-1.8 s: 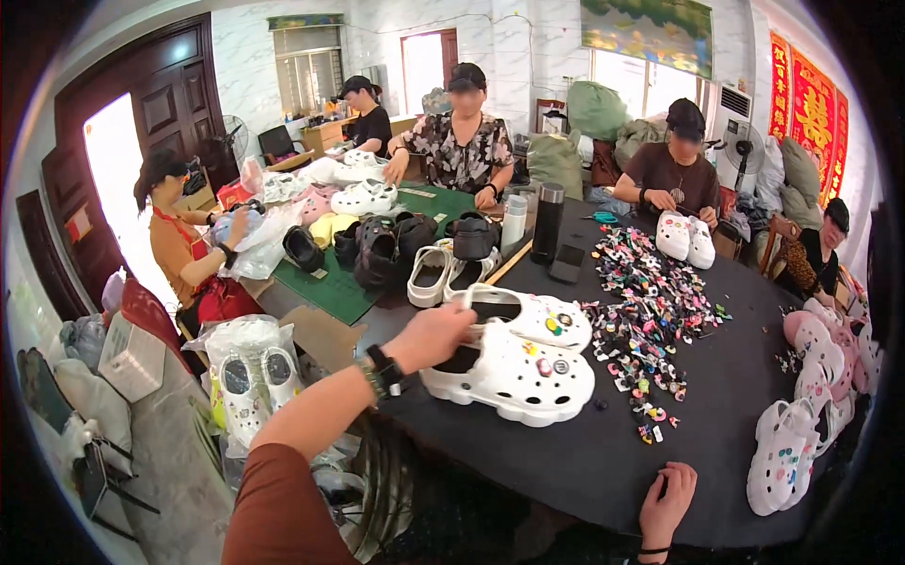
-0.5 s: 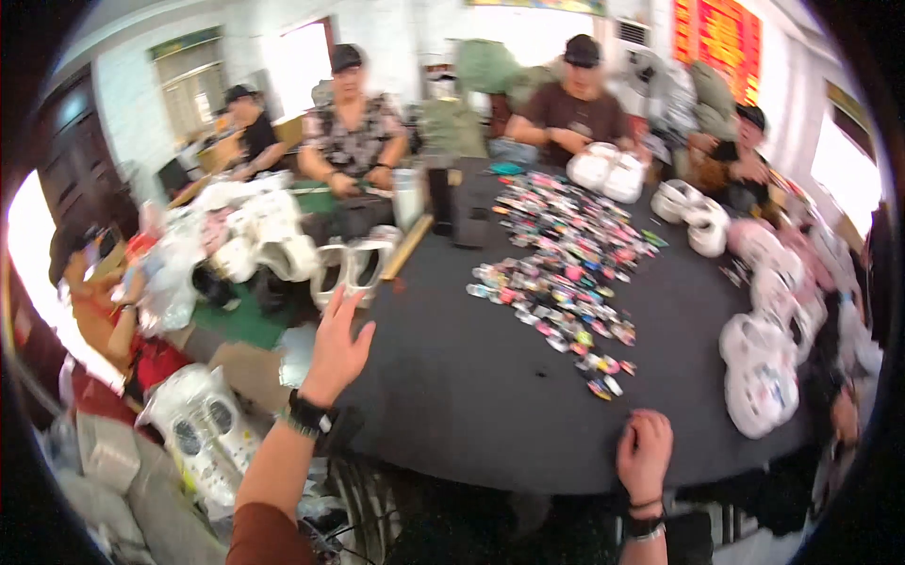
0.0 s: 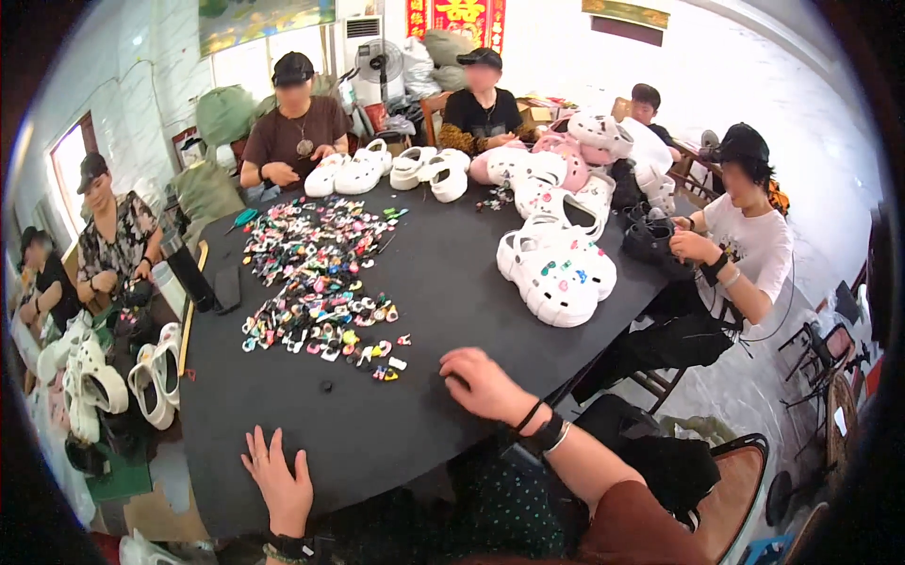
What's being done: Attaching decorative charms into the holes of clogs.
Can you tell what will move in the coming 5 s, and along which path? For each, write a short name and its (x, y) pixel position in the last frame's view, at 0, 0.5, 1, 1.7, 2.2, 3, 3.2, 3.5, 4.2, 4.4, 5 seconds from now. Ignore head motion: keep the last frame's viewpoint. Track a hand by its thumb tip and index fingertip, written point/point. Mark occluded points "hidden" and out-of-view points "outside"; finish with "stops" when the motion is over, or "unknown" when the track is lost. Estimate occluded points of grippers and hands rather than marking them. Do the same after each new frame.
white clog with golf and blue dolphin charms: (544, 280) (544, 280) (544, 280) (543, 282) (294, 399) (258, 456) stops
white clog with golf and red charms: (583, 264) (583, 264) (572, 255) (582, 258) (281, 304) (246, 378) stops
small pink charm: (563, 284) hidden hidden (547, 291) (318, 426) (262, 460) (262, 460) (262, 460) (271, 459) (268, 458) (260, 442)
left hand: (299, 457)/(276, 435) (299, 459)/(283, 441) (297, 460)/(283, 443) (304, 456)/(288, 439) (240, 464)/(223, 441) (239, 438)/(220, 429) (243, 444)/(229, 443) (246, 431)/(229, 428) (254, 436)/(242, 442) stops
right hand: (452, 383)/(448, 374) (556, 262)/(561, 229) (558, 269)/(559, 242) (556, 265)/(559, 246) (317, 374)/(307, 349) (326, 444)/(312, 402) (329, 481)/(303, 422) (329, 463)/(303, 416) (296, 462)/(297, 434) (296, 458)/(296, 434) (309, 447)/(301, 441)

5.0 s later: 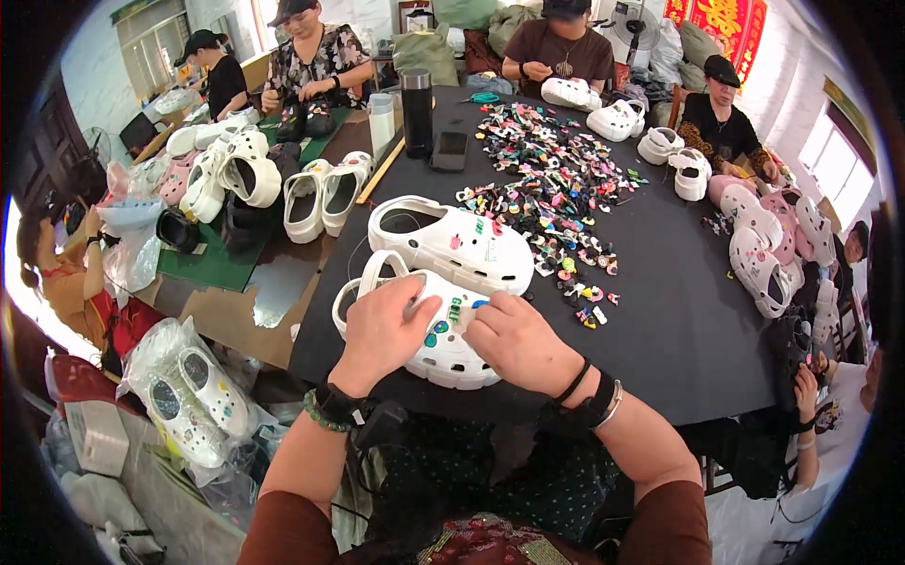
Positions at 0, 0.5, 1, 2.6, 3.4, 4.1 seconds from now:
white clog with golf and blue dolphin charms: (431, 331) (442, 329) (451, 335) stops
small pink charm: (464, 319) (587, 269) hidden hidden hidden hidden
left hand: (436, 300)/(414, 298) (437, 305)/(413, 298) (462, 223)/(437, 231) (466, 247)/(424, 262) (470, 249)/(426, 261) (469, 239)/(435, 262)
right hand: (484, 345)/(479, 335) (592, 269)/(595, 275) (559, 266)/(566, 261) (500, 256)/(497, 237) (501, 234)/(497, 234) (577, 215)/(574, 215)

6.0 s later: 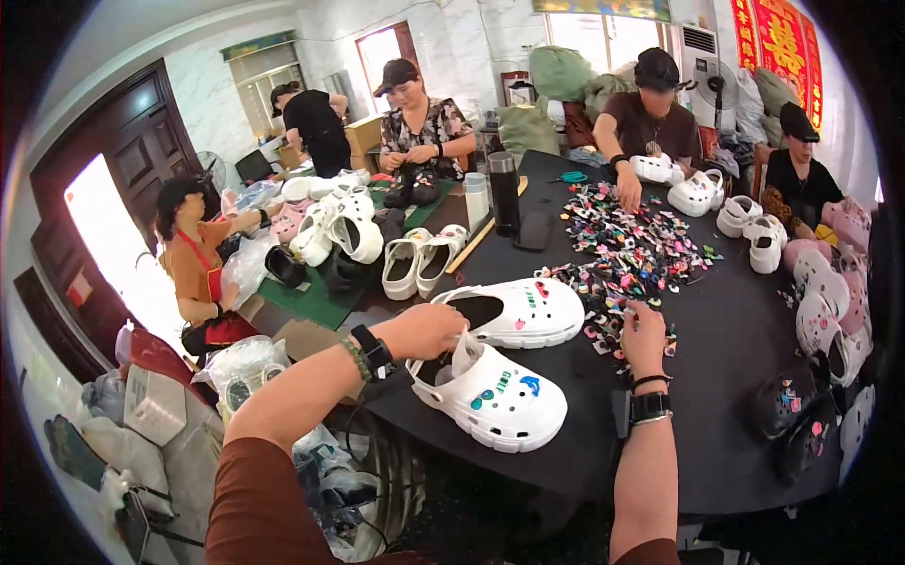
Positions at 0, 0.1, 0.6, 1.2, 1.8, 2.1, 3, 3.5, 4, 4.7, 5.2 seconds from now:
white clog with golf and blue dolphin charms: (492, 395) (492, 394) (453, 315) (418, 182) (427, 220) (435, 218) (427, 204) stops
white clog with golf and red charms: (512, 314) (512, 315) (438, 252) (375, 171) (388, 203) (397, 200) stops
black clog with colorful charms: (782, 401) (782, 401) (782, 401) (782, 401) (782, 401) (782, 401) (782, 401) (782, 401) (783, 398) (780, 397) (645, 366)
black clog with pink flower charm: (809, 438) (809, 438) (809, 438) (809, 438) (809, 438) (809, 438) (809, 438) (809, 438) (801, 444) (800, 441) (714, 349)
left hand: (450, 342)/(457, 334) (448, 345)/(451, 340) (403, 300)/(395, 297) (387, 190)/(381, 187) (399, 222)/(398, 211) (405, 236)/(409, 220) (560, 323)/(567, 311) (568, 326)/(577, 314) (567, 324)/(578, 316) (569, 326)/(580, 322) (539, 334)/(547, 309)
right hand: (628, 315)/(630, 305) (629, 316)/(630, 305) (624, 320)/(625, 310) (620, 329)/(622, 316) (608, 329)/(612, 314) (609, 321)/(615, 304) (618, 318)/(619, 300) (667, 322)/(670, 305) (821, 381)/(834, 387) (796, 400)/(809, 388) (676, 367)/(681, 342)

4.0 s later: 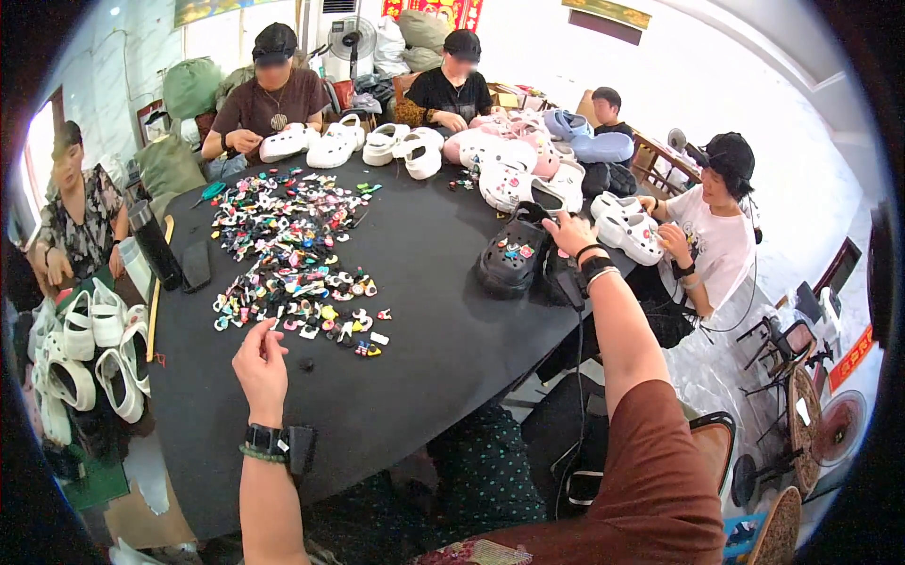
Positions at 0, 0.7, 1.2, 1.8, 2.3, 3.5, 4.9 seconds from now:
black clog with colorful charms: (512, 254) (508, 256) (351, 325) (248, 441) (242, 457) stops
black clog with pink flower charm: (561, 271) (558, 271) (406, 267) (227, 376) (199, 383) stops
left hand: (268, 334)/(271, 321) (270, 335)/(277, 324) (242, 367)/(230, 341) (183, 412)/(178, 400) (202, 414)/(199, 414) (230, 438)/(223, 466) (229, 435)/(221, 462)
right hand: (542, 222)/(560, 218) (526, 248)/(533, 233) (381, 304)/(371, 281) (227, 428)/(210, 429) (313, 386)/(303, 373) (272, 441)/(265, 421) (258, 418)/(265, 417)

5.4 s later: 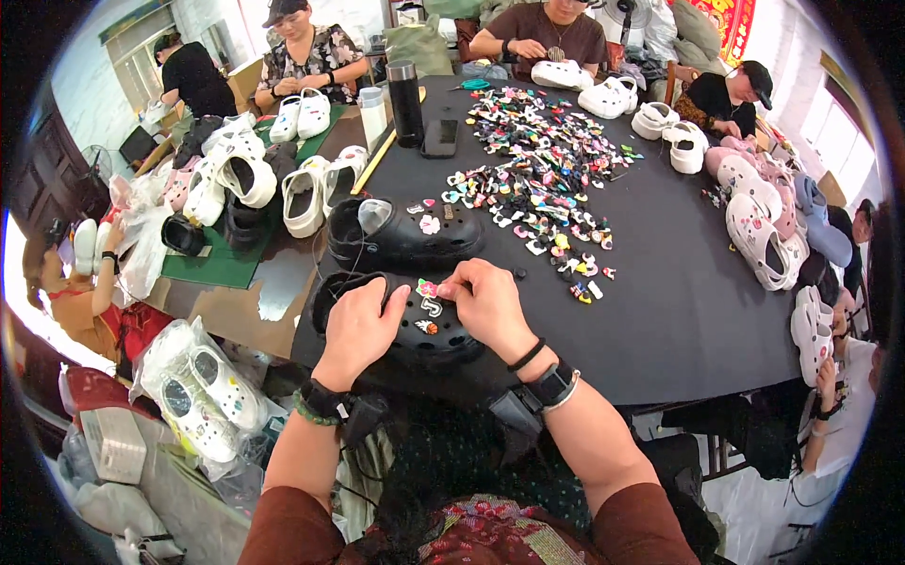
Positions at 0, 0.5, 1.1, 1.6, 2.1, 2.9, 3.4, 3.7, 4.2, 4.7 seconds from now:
right hand: (441, 286)/(453, 291) (443, 281)/(449, 284) (446, 329)/(455, 295) (448, 303)/(452, 298) (452, 282)/(455, 280) (435, 279)/(448, 281) (444, 314)/(454, 286) (446, 308)/(457, 291) (447, 287)/(458, 285) (440, 278)/(451, 279)

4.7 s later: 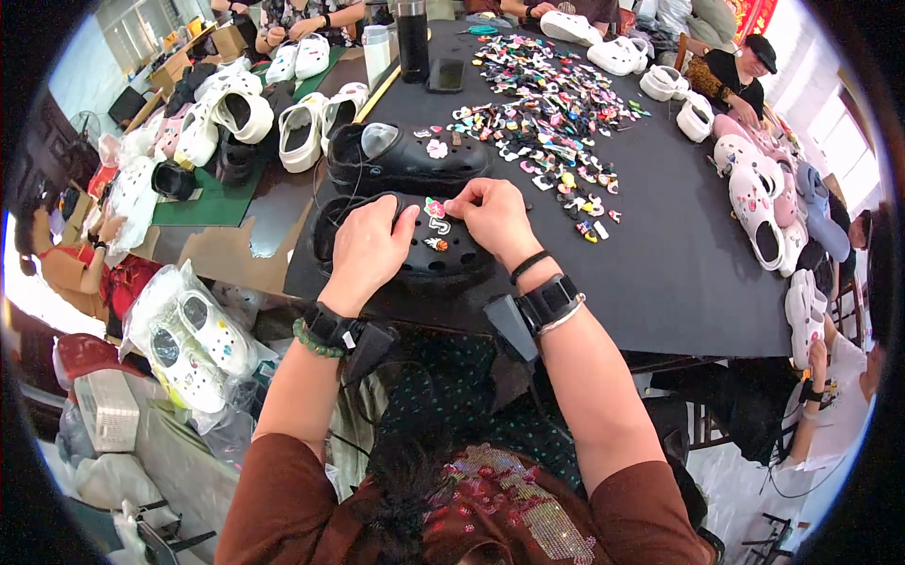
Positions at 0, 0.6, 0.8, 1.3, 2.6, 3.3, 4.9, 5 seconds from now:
black clog with pink flower charm: (410, 158) (410, 158) (410, 158) (410, 158) (410, 158) (418, 157) (456, 137) (456, 137)
left hand: (416, 209)/(386, 223) (415, 206)/(389, 221) (415, 206)/(390, 224) (417, 210)/(392, 228) (410, 203)/(386, 228) (412, 120)/(390, 143) (479, 146)/(449, 150) (479, 145)/(449, 150)
right hand: (444, 206)/(455, 208) (448, 212)/(460, 213) (460, 236)/(469, 233) (463, 240)/(459, 219) (459, 259)/(468, 210) (489, 159)/(490, 145) (476, 170)/(499, 148) (476, 166)/(501, 147)

